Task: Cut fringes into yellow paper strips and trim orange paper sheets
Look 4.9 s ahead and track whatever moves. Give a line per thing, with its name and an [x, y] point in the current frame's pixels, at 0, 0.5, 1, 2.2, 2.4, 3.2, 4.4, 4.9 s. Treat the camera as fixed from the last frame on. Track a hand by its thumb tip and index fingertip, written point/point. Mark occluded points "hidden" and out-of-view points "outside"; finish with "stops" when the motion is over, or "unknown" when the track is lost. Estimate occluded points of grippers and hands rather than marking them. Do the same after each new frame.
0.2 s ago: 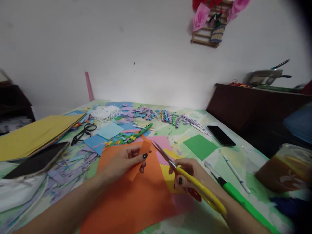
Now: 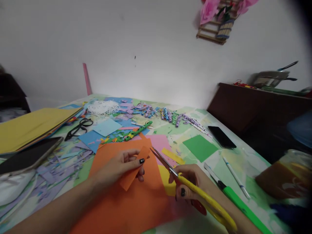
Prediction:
scissors with red and yellow handles: [186, 185] [180, 180] [182, 175] [182, 184] [180, 188] [174, 195] [172, 196] [172, 196]
left hand: [146, 161]/[146, 160] [148, 164]/[148, 159] [142, 152]/[142, 160] [146, 153]/[143, 163] [143, 157]/[144, 165] [140, 160]/[137, 167] [140, 159]/[139, 165] [140, 159]/[139, 164]
right hand: [178, 193]/[172, 186] [171, 186]/[170, 186] [174, 180]/[172, 181] [171, 192]/[169, 191] [174, 201]/[171, 198] [169, 213]/[169, 203] [165, 213]/[163, 201] [165, 214]/[163, 201]

